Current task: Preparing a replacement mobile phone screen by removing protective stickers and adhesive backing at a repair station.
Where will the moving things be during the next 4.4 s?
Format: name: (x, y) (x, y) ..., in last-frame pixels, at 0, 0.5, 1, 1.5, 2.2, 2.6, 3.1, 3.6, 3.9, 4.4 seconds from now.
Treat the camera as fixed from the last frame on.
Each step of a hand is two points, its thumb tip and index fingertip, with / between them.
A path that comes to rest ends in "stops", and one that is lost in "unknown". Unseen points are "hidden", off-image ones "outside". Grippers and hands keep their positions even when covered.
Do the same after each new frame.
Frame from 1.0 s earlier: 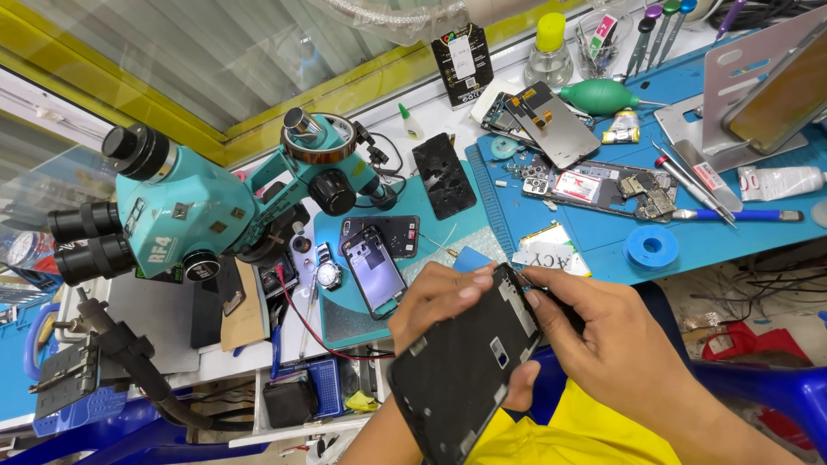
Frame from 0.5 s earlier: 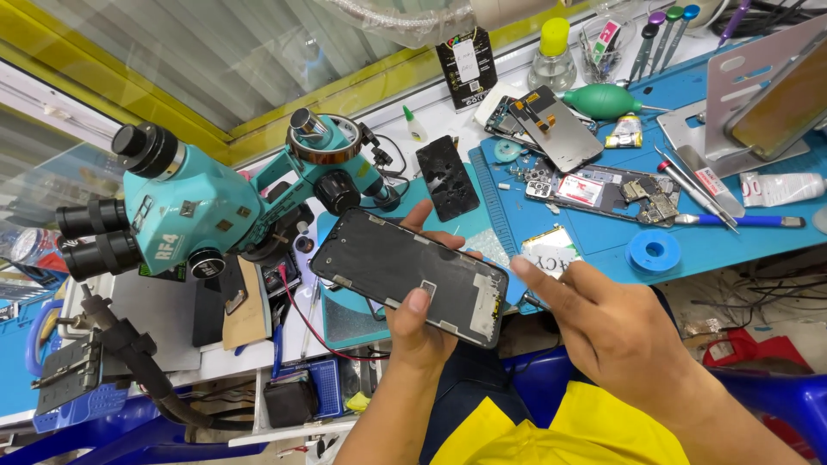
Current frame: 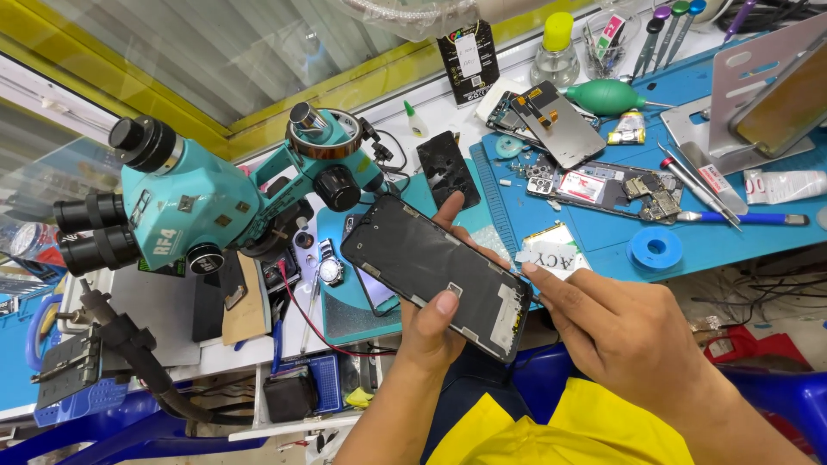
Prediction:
black replacement phone screen: (435, 276) (432, 274) (482, 296) (509, 314) (517, 333) (502, 336) (510, 333) (448, 267) (414, 252) (417, 260)
small black precision screwdriver: (538, 301) (534, 299) (528, 284) (526, 267) (536, 248) (533, 247) (533, 246) (609, 219) (558, 236) (567, 231)
left hand: (451, 289)/(455, 199) (452, 289)/(446, 195) (516, 324)/(504, 217) (541, 343)/(537, 265) (532, 353)/(553, 290) (490, 340)/(551, 311) (508, 341)/(547, 285) (468, 272)/(457, 210) (427, 256)/(417, 197) (434, 265)/(420, 204)
right hand: (551, 302)/(532, 262) (554, 306)/(530, 265) (555, 309)/(529, 262) (535, 291)/(545, 274) (547, 270)/(548, 237) (549, 278)/(548, 239) (544, 272)/(546, 242) (610, 246)/(600, 200) (577, 247)/(569, 239) (576, 230)/(596, 250)

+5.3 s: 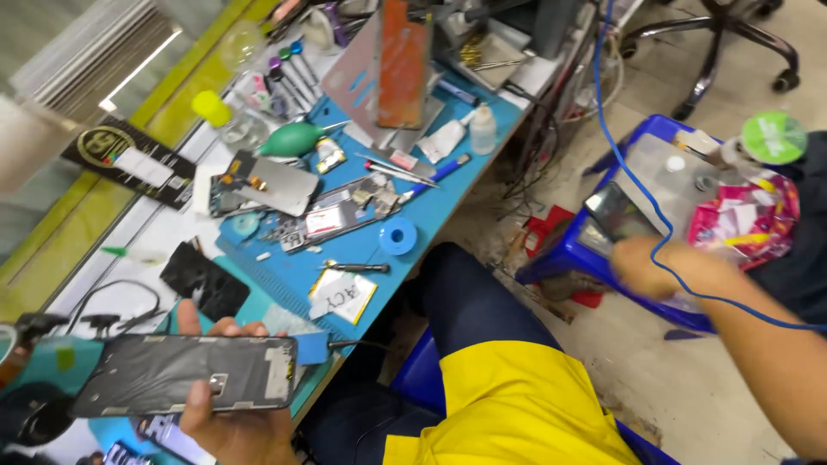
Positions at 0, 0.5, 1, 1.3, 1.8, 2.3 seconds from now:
black replacement phone screen: (187, 375) (217, 344) (195, 339) (294, 363) (322, 379) (308, 391)
white tissue: hidden (769, 198) outside (618, 320) (419, 316) (386, 327)
left hand: (195, 385)/(185, 305) (222, 348)/(209, 276) (187, 282)/(242, 307) (283, 389)/(326, 305) (310, 389)/(350, 310) (307, 414)/(333, 310)
right hand: (641, 279)/(648, 285) (752, 213)/(767, 215) outside (609, 309)/(621, 309) (392, 248)/(395, 250) (382, 313)/(379, 305)

